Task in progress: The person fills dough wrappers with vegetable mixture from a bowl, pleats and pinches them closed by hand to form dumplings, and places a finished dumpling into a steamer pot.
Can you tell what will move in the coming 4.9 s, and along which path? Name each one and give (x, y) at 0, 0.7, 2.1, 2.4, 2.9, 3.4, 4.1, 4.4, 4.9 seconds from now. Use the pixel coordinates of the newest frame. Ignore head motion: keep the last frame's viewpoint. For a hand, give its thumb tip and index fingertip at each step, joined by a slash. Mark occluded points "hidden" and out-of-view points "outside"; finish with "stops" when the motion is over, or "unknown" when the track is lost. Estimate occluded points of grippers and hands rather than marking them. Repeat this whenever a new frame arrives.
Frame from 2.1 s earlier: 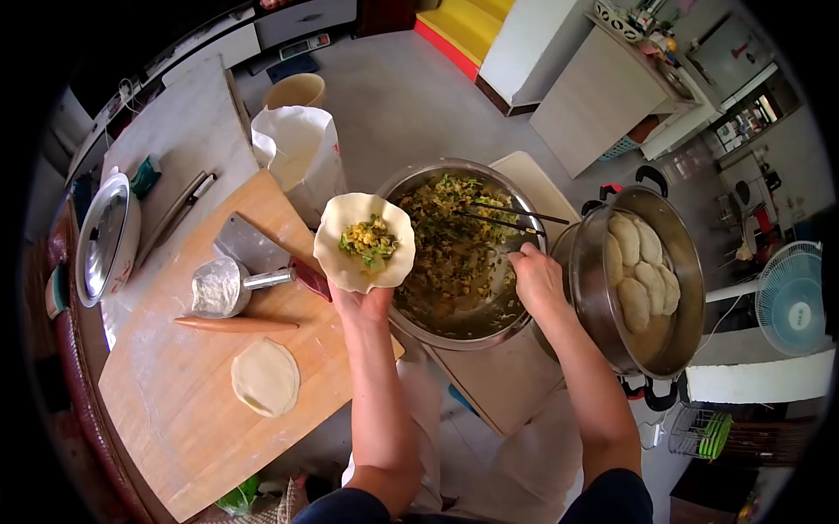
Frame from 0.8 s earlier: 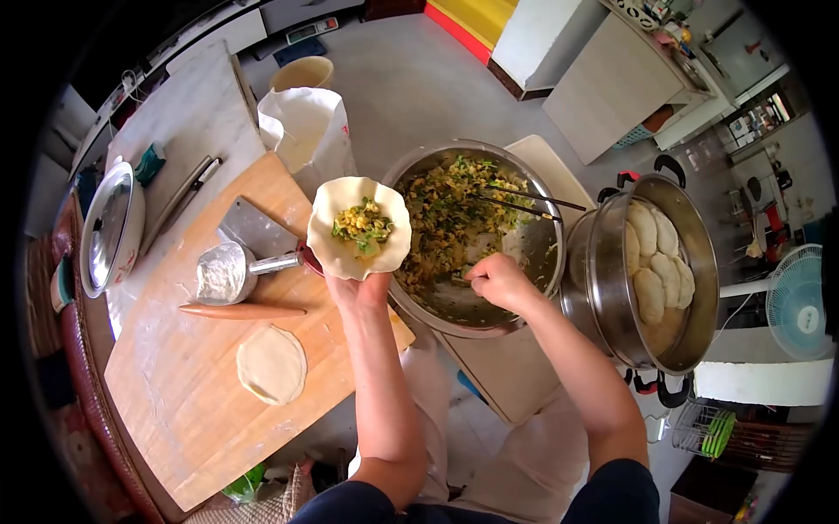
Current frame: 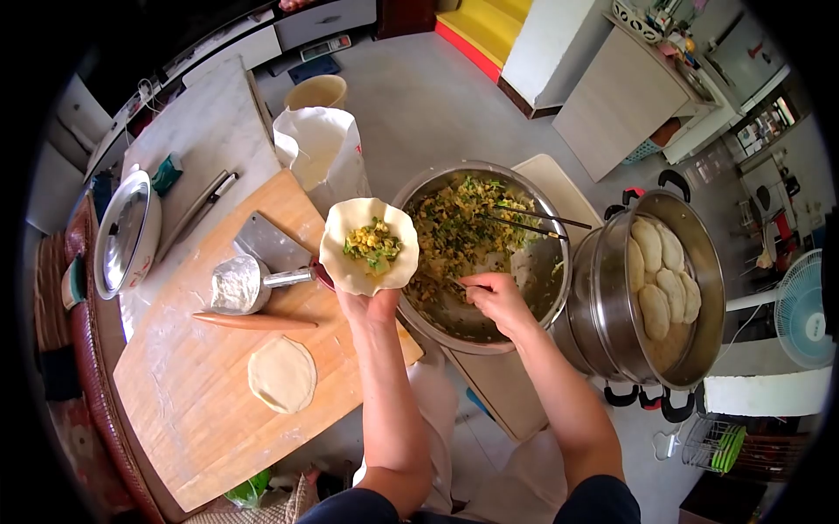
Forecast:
dough wrapper with vegetable filling (dumpling): (370, 245) (420, 242) (387, 242) (420, 244) (430, 243) (409, 243) (395, 241) (398, 242) (439, 244)
metal spoon: (454, 282) (456, 243) (494, 271) (497, 235) (460, 254) (528, 285) (465, 279) (494, 272) (467, 242)
left hand: (328, 243)/(348, 218) (386, 227)/(414, 208) (348, 232)/(377, 211) (384, 225)/(415, 206) (393, 228)/(420, 209) (372, 228)/(400, 208) (358, 228)/(383, 211) (362, 228)/(389, 208) (399, 230)/(432, 209)
right hand: (467, 293)/(459, 279) (500, 268)/(488, 247) (503, 275)/(496, 265) (530, 253)/(520, 240) (499, 287)/(485, 263) (557, 293)/(552, 289) (480, 284)/(474, 277) (520, 282)/(512, 274) (507, 274)/(495, 252)

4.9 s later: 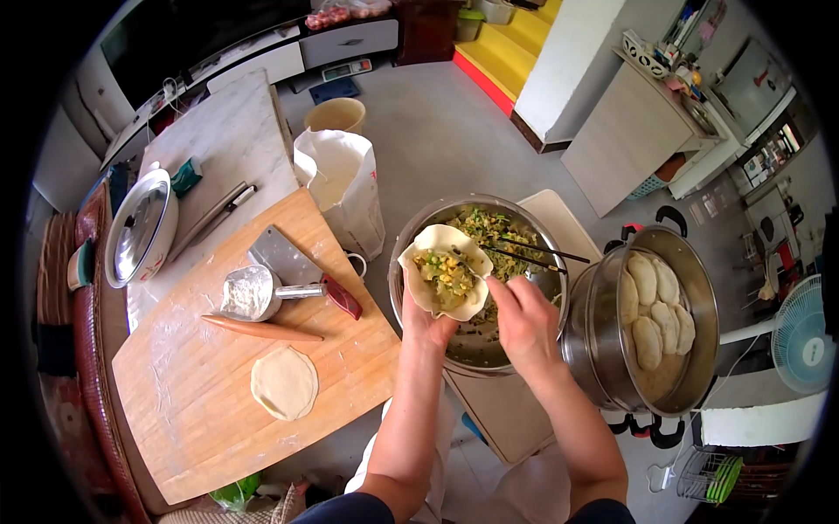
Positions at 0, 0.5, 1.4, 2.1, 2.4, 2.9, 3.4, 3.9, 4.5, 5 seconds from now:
dough wrapper with vegetable filling (dumpling): (444, 271) (436, 271) (443, 273) (446, 275) (462, 280) stops
metal spoon: (469, 270) (462, 281) (467, 275) (500, 322) hidden hidden hidden (513, 334) stops
left hand: (408, 255)/(440, 238) (403, 252)/(432, 237) (411, 252)/(441, 241) (408, 253)/(440, 241) (433, 258)/(460, 246) (436, 257)/(468, 249) (417, 258)/(470, 253) (435, 319)/(477, 251) (477, 300)/(478, 263) (480, 294)/(478, 260)
right hand: (505, 301)/(495, 281) (504, 320)/(492, 300) (520, 280)/(508, 273) (512, 330)/(510, 314) (498, 322)/(505, 309) (491, 318)/(490, 307) (491, 302)/(490, 293) (498, 276)/(504, 271) (494, 284)/(498, 262) (495, 280)/(496, 264)

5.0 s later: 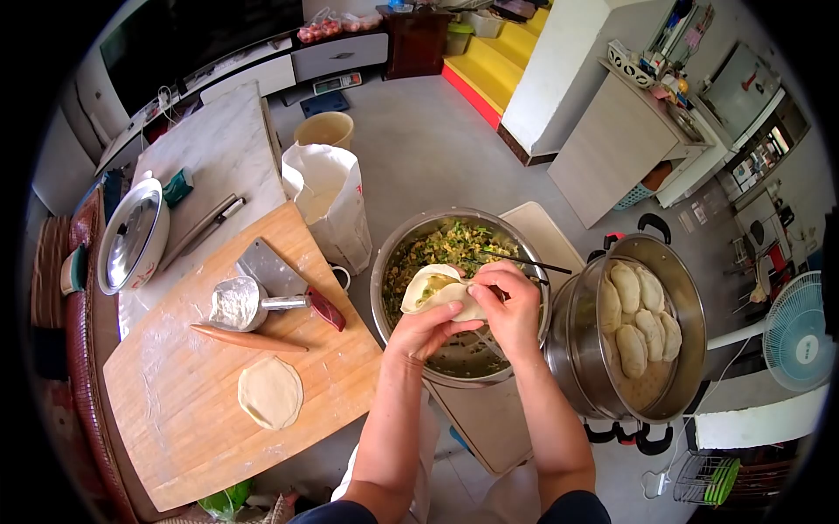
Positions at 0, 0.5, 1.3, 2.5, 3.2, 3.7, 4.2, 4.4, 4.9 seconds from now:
left hand: (457, 304)/(456, 272) (463, 304)/(462, 267) (474, 317)/(466, 257) (468, 310)/(470, 277) (478, 313)/(477, 277) (473, 307)/(474, 276) stops
right hand: (472, 291)/(473, 275) (466, 294)/(467, 278) (469, 297)/(466, 278) (496, 303)/(498, 280) (473, 293)/(475, 286) (474, 294)/(469, 281) (474, 295)/(471, 280) (474, 294)/(468, 279) (468, 300)/(468, 290)

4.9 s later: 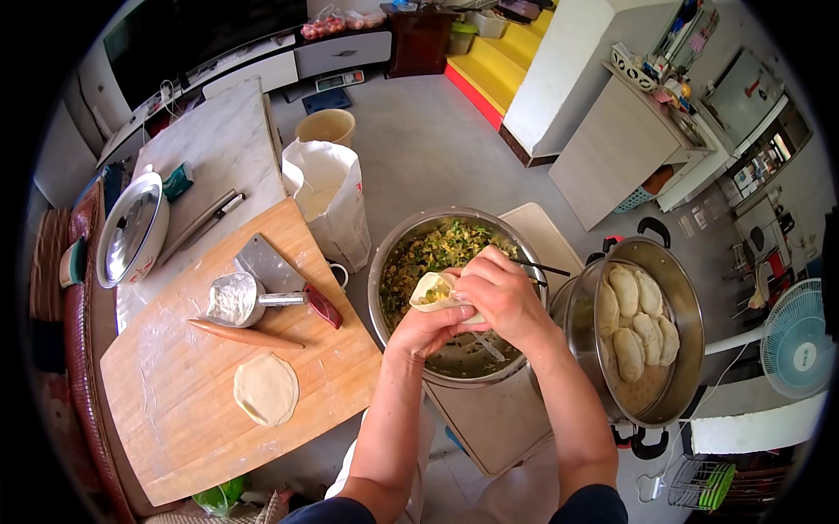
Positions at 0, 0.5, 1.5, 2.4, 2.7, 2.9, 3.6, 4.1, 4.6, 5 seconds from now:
dough wrapper with vegetable filling (dumpling): (442, 296) (433, 293) (458, 293) (497, 310) (505, 316) stops
left hand: (469, 306)/(470, 273) (459, 307)/(462, 274) (454, 302)/(454, 272) (489, 350)/(491, 284) (469, 339)/(480, 283) (463, 321)/(470, 289) (458, 319)/(467, 301) (470, 314)/(469, 303) (466, 314)/(468, 303) (468, 313)/(463, 300)
right hand: (465, 300)/(465, 290) (467, 297)/(470, 291) (490, 341)/(472, 262) (529, 324)/(504, 279) (524, 341)/(516, 287) (519, 342)/(517, 287) (516, 344)/(518, 288) stops

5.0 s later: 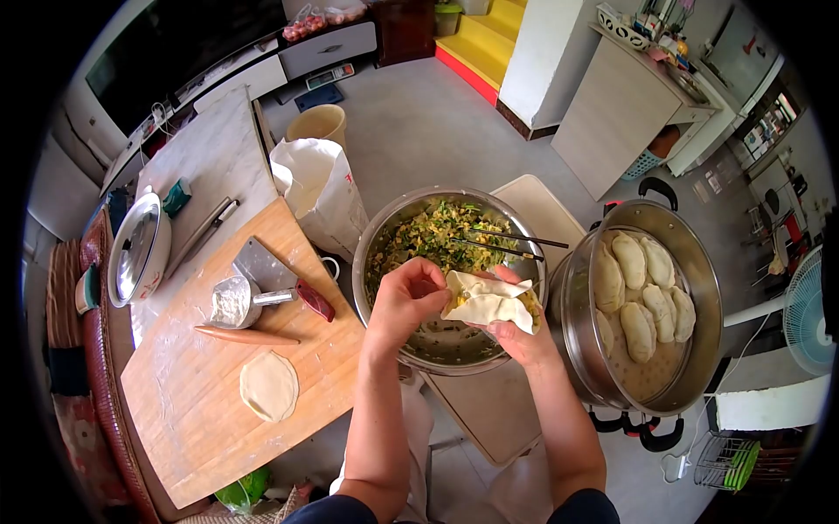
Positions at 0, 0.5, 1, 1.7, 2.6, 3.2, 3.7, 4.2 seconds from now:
dough wrapper with vegetable filling (dumpling): (489, 300) (496, 297) (505, 294) (505, 294) (508, 298) (511, 296) (513, 295) (495, 293)
left hand: (448, 296)/(441, 283) (453, 293)/(454, 285) (456, 314)/(469, 291) (469, 302)/(461, 292) (475, 299)/(469, 278) (477, 287)/(462, 277) (472, 287)/(467, 267) (457, 280)/(453, 274)
right hand: (495, 328)/(497, 266) (502, 321)/(502, 264) (512, 317)/(512, 260) (509, 318)/(508, 261) (505, 323)/(505, 263) (514, 320)/(513, 261) (514, 318)/(516, 259) (492, 318)/(496, 257)

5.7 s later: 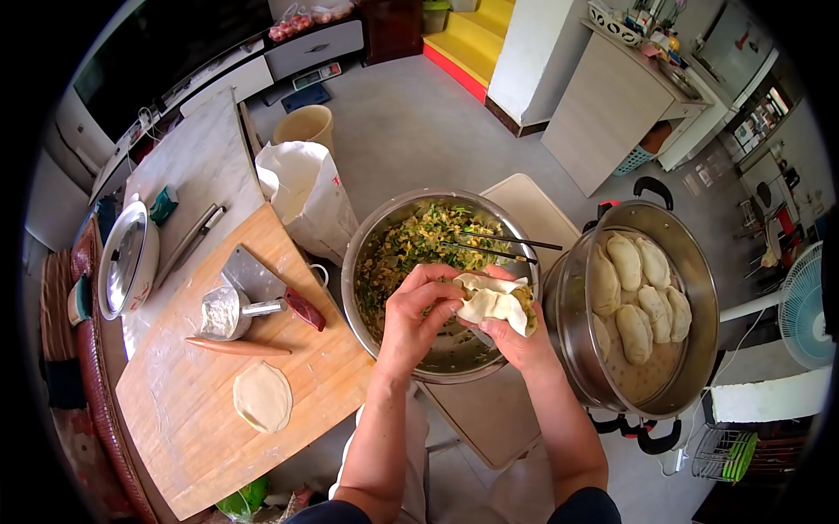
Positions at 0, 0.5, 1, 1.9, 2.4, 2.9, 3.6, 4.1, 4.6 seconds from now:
left hand: (460, 305)/(462, 293) (458, 301)/(450, 279) (464, 301)/(463, 287) (478, 309)/(466, 288) (470, 302)/(465, 293) (469, 302)/(475, 288) (473, 303)/(474, 285) (471, 300)/(472, 288) (469, 301)/(469, 281)

